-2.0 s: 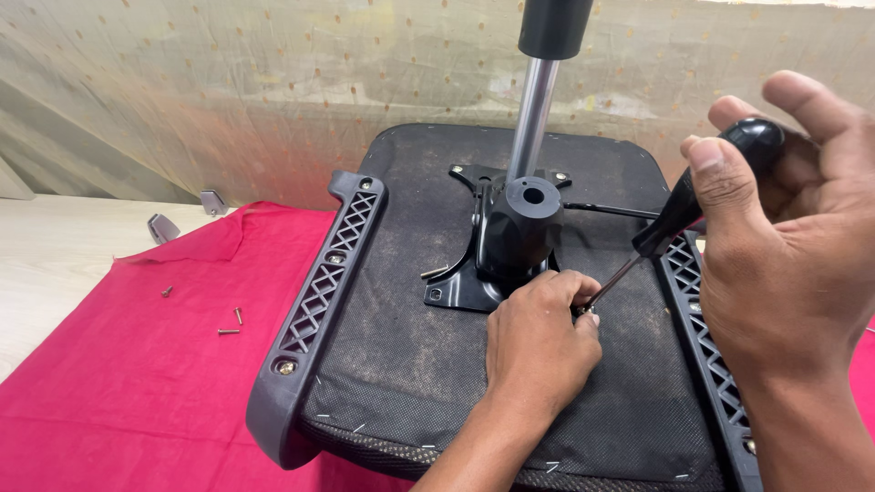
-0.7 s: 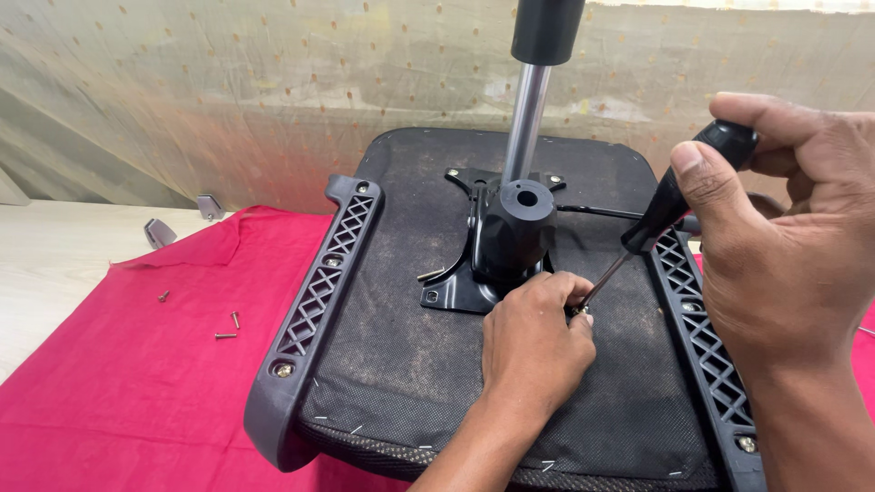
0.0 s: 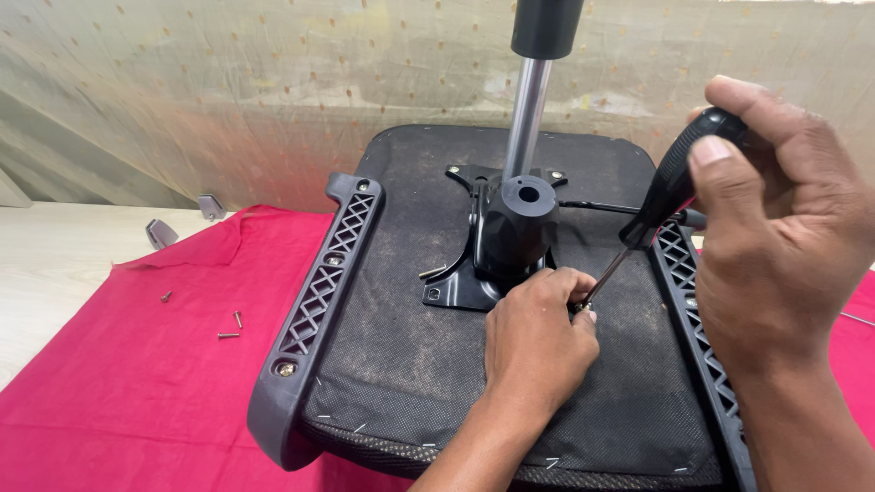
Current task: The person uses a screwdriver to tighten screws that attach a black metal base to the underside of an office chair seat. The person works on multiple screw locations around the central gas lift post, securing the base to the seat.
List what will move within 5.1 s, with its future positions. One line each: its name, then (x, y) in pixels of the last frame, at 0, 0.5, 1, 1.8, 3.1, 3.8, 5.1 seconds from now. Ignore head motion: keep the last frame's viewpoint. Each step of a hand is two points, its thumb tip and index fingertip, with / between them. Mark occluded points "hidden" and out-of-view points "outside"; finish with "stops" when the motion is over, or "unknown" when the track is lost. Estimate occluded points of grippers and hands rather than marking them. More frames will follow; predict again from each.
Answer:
left hand: (587, 313)/(589, 294) (587, 315)/(589, 293) (588, 317)/(591, 285) (588, 319)/(586, 277) (585, 315)/(585, 279) (586, 318)/(591, 292) (589, 317)/(589, 291)
right hand: (696, 145)/(714, 101) (659, 149)/(702, 105) (672, 142)/(706, 105) (691, 131)/(711, 99) (686, 144)/(695, 104) (680, 137)/(709, 111) (676, 148)/(720, 103)

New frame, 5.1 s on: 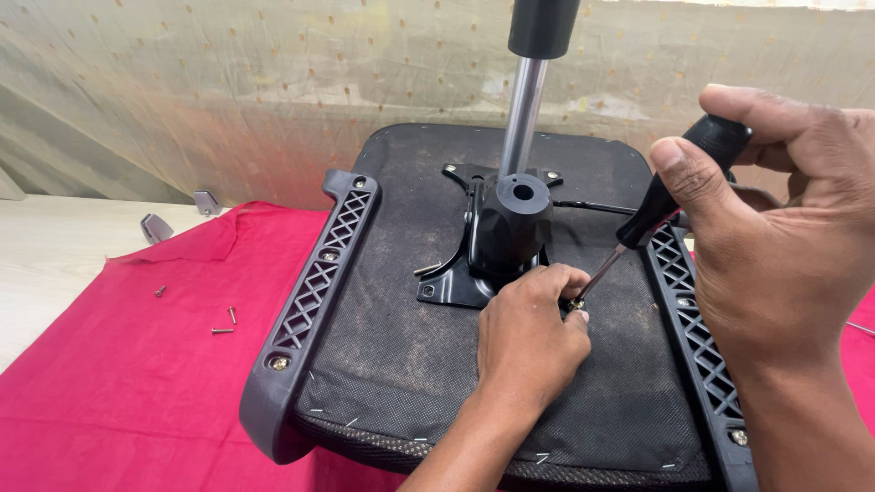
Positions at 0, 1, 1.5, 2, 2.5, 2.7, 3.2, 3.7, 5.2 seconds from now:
black-handled screwdriver: (652, 209) (655, 206) (662, 207) (649, 205) (645, 202) (644, 205) (647, 201) (664, 191) (670, 192)
silver screw: (577, 303) (577, 302) (579, 303) (579, 302) (578, 302) (577, 302) (582, 299) (603, 296) (588, 299)
left hand: (581, 316)/(582, 290) (579, 314)/(581, 289) (578, 312)/(582, 288) (580, 313)/(584, 292) (581, 312)/(583, 291) (578, 312)/(583, 293) (581, 311)/(582, 290) (601, 305)/(589, 296) (592, 314)/(580, 298)
right hand: (667, 148)/(711, 104) (688, 148)/(711, 93) (705, 144)/(718, 88) (690, 140)/(698, 86) (682, 141)/(694, 90) (665, 136)/(696, 96) (678, 146)/(708, 100) (697, 125)/(703, 82) (707, 124)/(730, 89)

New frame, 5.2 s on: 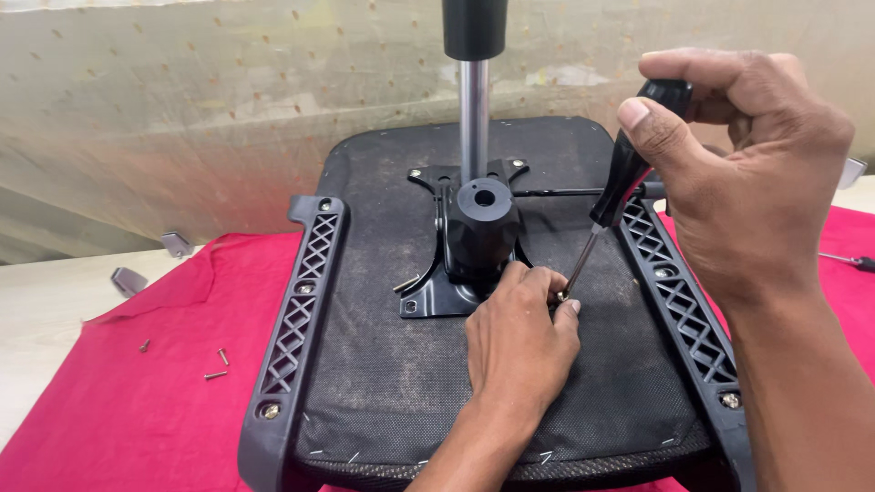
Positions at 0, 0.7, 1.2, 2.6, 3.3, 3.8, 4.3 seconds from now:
black-handled screwdriver: (619, 186) (594, 187) (639, 173) (616, 164) (574, 204) (569, 218) (374, 255)
silver screw: (406, 284) (406, 284) (406, 284) hidden (424, 275) (419, 272) (370, 268)
left hand: (572, 305)/(558, 291) (575, 306)/(555, 294) (579, 290)/(559, 284) (455, 294)/(444, 290) (426, 281)/(426, 257) (415, 274)/(414, 268) (362, 273)/(361, 279)
right hand: (643, 116)/(659, 78) (615, 108)/(615, 67) (643, 126)/(689, 32) (591, 141)/(660, 68) (552, 192)/(569, 157) (552, 202)/(570, 168) (335, 244)/(355, 197)

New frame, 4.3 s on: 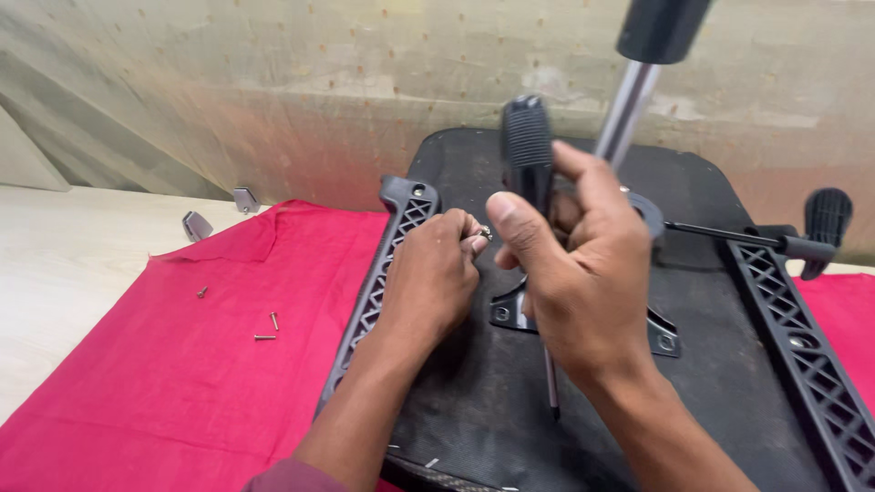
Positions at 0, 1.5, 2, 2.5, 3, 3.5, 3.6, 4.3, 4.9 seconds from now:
black-handled screwdriver: (535, 225) (393, 116) (544, 29) (589, 30) (584, 42) (585, 46) stops
silver screw: (484, 234) (352, 261) stops
silver screw: (573, 143) (573, 143) (573, 143) (573, 143) (559, 131) (563, 133) (562, 133) (565, 139) (560, 129)
left hand: (475, 238)/(469, 243) (388, 181)/(392, 188) (537, 126)/(545, 125) (577, 119)/(575, 125) (570, 129)/(563, 140) (567, 133)/(567, 136) (566, 135)/(566, 137) (571, 137)/(565, 145) (568, 128)/(568, 135)
right hand: (500, 201)/(526, 150) (371, 122)/(389, 110) (523, 28)/outside (568, 20)/outside (563, 35)/outside (561, 1)/outside (561, 1)/outside outside outside

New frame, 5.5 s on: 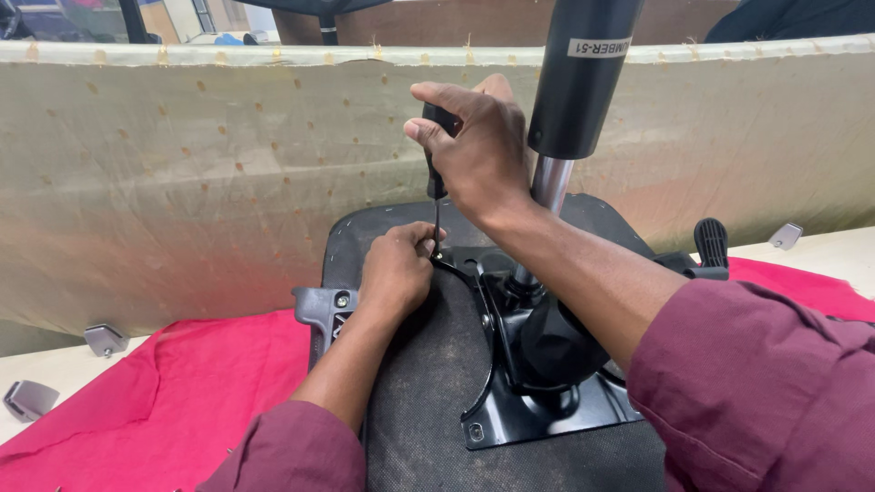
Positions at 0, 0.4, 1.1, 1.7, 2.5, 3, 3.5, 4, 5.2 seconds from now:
left hand: (430, 242)/(438, 233) (423, 253)/(437, 231) (437, 251)/(432, 248) (444, 253)/(430, 246) (419, 244)/(417, 232) (433, 240)/(426, 231) (440, 249)/(429, 245) stops
right hand: (412, 131)/(420, 92) (414, 127)/(423, 94) (436, 109)/(439, 77) (431, 110)/(434, 84) (429, 117)/(439, 90) (430, 109)/(439, 74) (425, 109)/(428, 80) (410, 106)/(420, 86) (422, 107)/(427, 86)

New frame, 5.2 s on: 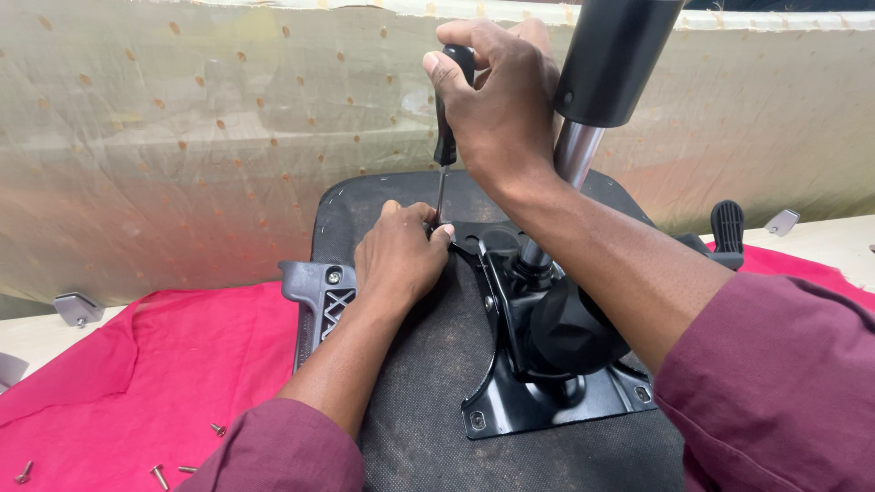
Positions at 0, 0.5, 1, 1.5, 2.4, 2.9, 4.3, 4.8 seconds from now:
left hand: (448, 231)/(434, 223) (450, 231)/(431, 224) (450, 230)/(430, 222) (448, 231)/(432, 221) (445, 230)/(433, 222) (447, 234)/(430, 225) (425, 235)/(430, 226) (421, 241)/(430, 225)
right hand: (435, 64)/(442, 40) (447, 66)/(457, 29) (452, 62)/(445, 24) (445, 70)/(441, 27) (430, 68)/(444, 36) (427, 70)/(450, 26) (423, 64)/(441, 44) (431, 60)/(439, 40)

